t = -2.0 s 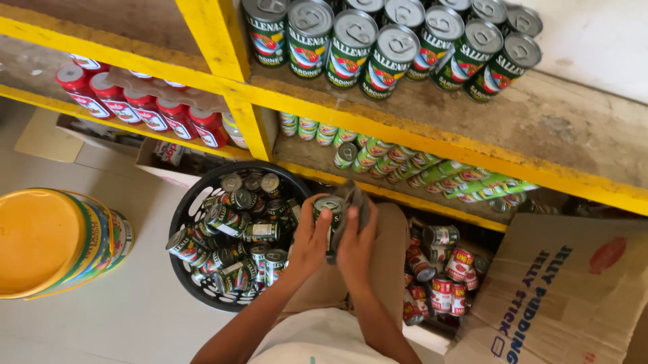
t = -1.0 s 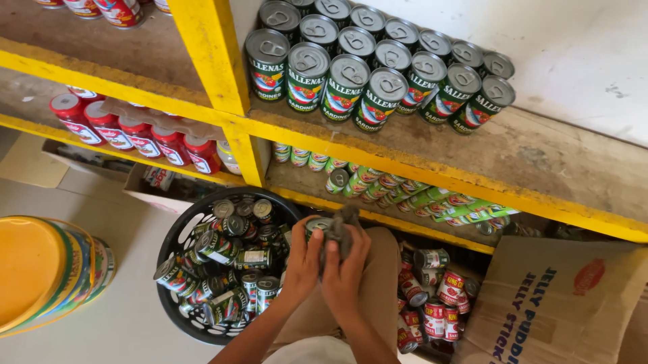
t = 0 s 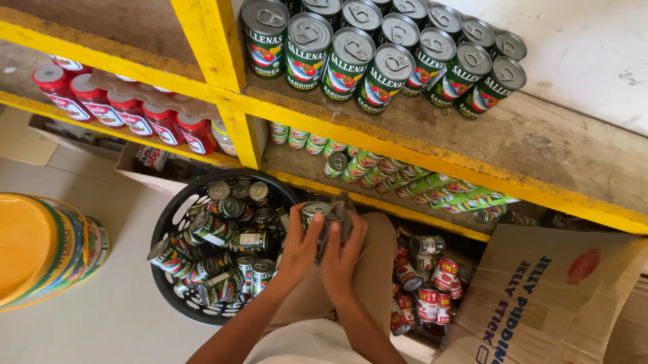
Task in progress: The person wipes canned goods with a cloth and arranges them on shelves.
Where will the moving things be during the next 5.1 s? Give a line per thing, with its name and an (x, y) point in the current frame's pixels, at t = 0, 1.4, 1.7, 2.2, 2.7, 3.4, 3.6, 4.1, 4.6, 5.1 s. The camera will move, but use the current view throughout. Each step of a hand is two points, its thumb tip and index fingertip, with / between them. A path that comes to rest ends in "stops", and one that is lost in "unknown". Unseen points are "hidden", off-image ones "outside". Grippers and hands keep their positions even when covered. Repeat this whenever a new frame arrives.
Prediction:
green Sallenas sardine can: (316, 221) (321, 219) (318, 219) (335, 240) (331, 243) (309, 213) (309, 214) (314, 221) (291, 212) (267, 220)
gray cloth: (339, 217) (347, 215) (341, 220) (338, 210) (326, 210) (327, 244) (336, 237) (334, 242) (320, 227) (290, 232)
left hand: (319, 215)/(315, 205) (327, 225)/(309, 203) (321, 219)/(313, 202) (346, 263)/(337, 219) (336, 263)/(335, 220) (327, 227)/(306, 194) (329, 230)/(308, 197) (330, 236)/(310, 200) (302, 212)/(289, 199) (268, 213)/(257, 201)
right hand: (339, 224)/(346, 210) (349, 219)/(349, 207) (341, 225)/(350, 211) (357, 216)/(338, 214) (350, 215)/(339, 209) (347, 214)/(331, 207) (354, 209)/(339, 201) (346, 212)/(341, 204) (329, 224)/(332, 213) (293, 224)/(293, 214)

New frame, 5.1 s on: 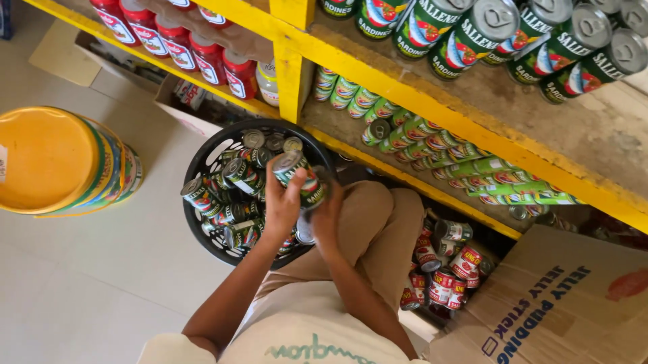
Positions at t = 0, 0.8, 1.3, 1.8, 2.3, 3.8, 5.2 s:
green Sallenas sardine can: (300, 179) (326, 175) (388, 173) (486, 116) (512, 67) (496, 64) (504, 58)
gray cloth: (322, 194) (275, 197) stops
left hand: (302, 171)/(291, 157) (343, 191)/(327, 153) (401, 201)/(399, 141) (488, 152)/(520, 60) (510, 90)/(546, 11) (484, 83)/(521, 18) (488, 72)/outside
right hand: (322, 187)/(323, 177) (336, 202)/(337, 181) (375, 209)/(401, 166) (449, 141)/(487, 122) (472, 88)/(507, 76) (461, 85)/(488, 82) (465, 88)/(502, 67)

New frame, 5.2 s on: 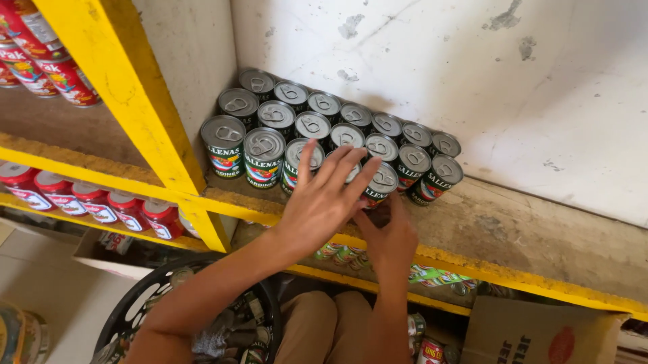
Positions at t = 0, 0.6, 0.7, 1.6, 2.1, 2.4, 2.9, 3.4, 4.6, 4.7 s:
gray cloth: (215, 336) (215, 336) (215, 336) (217, 307) (279, 297) (275, 301) (277, 302) (276, 305) (258, 306) (260, 306)
green Sallenas sardine can: (177, 300) (177, 300) (177, 300) (177, 300) (177, 300) (177, 300) (193, 305) (187, 306) (252, 300) (255, 301)
left hand: (360, 205)/(371, 160) (181, 295)/(166, 275) (181, 306)/(166, 288) (194, 296)/(167, 294) (204, 298)/(175, 290) (205, 301)/(172, 293) (211, 302)/(184, 301) (207, 299)/(175, 303) (247, 296)/(240, 285) (251, 297)/(245, 285)
right hand: (356, 210)/(380, 189) (309, 266)/(318, 260) (253, 291)/(255, 283) (227, 305)/(225, 287) (282, 275)/(270, 263) (291, 274)/(280, 260) (298, 276)/(288, 261) (289, 276)/(281, 260) (254, 311)/(262, 281) (258, 304)/(264, 276)

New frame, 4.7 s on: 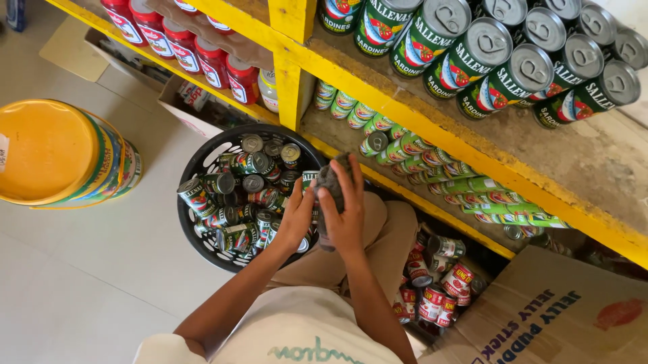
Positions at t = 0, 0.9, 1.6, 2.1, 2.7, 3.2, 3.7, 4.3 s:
gray cloth: (332, 188) (327, 196) (342, 205) (338, 192) (346, 201) (349, 218) (343, 225) (345, 204)
green Sallenas sardine can: (313, 192) (307, 179) (325, 191) (314, 183) (321, 196) (333, 203) (332, 200) (325, 198)
left hand: (311, 186)/(303, 176) (311, 177)/(302, 159) (329, 188)/(317, 165) (317, 179)/(319, 172) (321, 184)/(323, 181) (330, 190)/(331, 184) (323, 181)/(318, 175) (321, 181)/(322, 173)
right hand: (325, 189)/(337, 163) (330, 199)/(326, 175) (358, 189)/(361, 168) (328, 203)/(343, 185) (337, 200)/(349, 185) (357, 191)/(362, 176) (356, 188)/(356, 176) (349, 190)/(358, 176)

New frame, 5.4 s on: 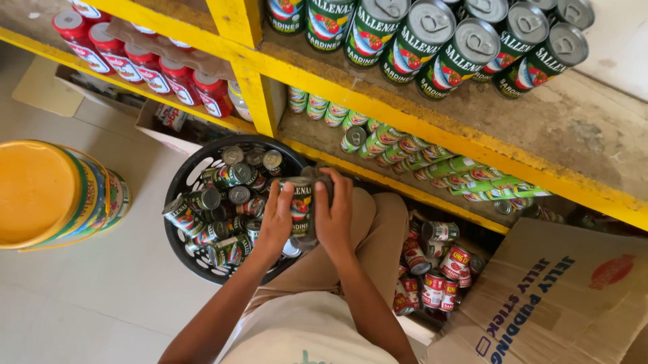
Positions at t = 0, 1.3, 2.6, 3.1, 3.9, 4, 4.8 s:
green Sallenas sardine can: (298, 206) (296, 206) (291, 200) (301, 209) (310, 211) (310, 210) (296, 196)
left hand: (286, 186)/(277, 180) (293, 187)/(295, 180) (282, 186)/(289, 183) (289, 190)/(289, 181) (295, 192)/(300, 186) (296, 191)/(302, 185) (293, 188)/(291, 176)
right hand: (319, 186)/(323, 172) (317, 191)/(323, 175) (298, 206)/(308, 189) (322, 188)/(329, 173) (336, 183)/(331, 172) (338, 185)/(332, 173) (311, 208)/(324, 190)

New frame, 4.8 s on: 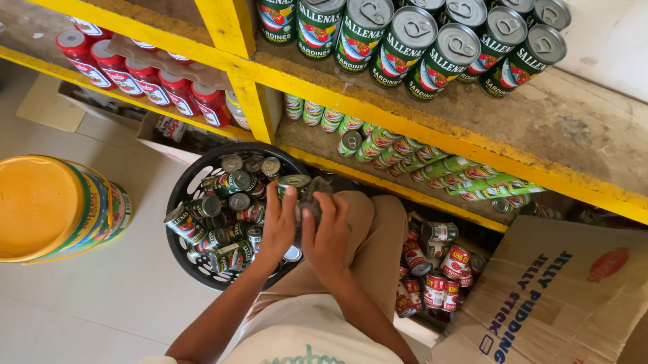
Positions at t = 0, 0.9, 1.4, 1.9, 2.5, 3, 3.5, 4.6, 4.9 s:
gray cloth: (312, 203) (319, 223) (323, 204) (312, 201) (312, 203) (316, 225) (301, 207) (313, 204) (320, 220)
green Sallenas sardine can: (295, 198) (308, 212) (303, 206) (295, 206) (294, 210) (301, 210) (280, 202) (291, 202) (309, 215)
left hand: (291, 190)/(290, 179) (296, 195)/(296, 193) (296, 194)/(298, 188) (281, 191)/(288, 187) (279, 194)/(284, 192) (290, 195)/(295, 191) (280, 188)/(278, 183) (292, 191)/(287, 181) (311, 210)/(306, 192)
right hand: (309, 209)/(321, 191) (333, 195)/(331, 183) (325, 196)/(332, 181) (311, 200)/(316, 185) (308, 199)/(311, 186) (326, 190)/(323, 180) (290, 219)/(298, 200) (310, 206)/(320, 189) (337, 195)/(333, 182)

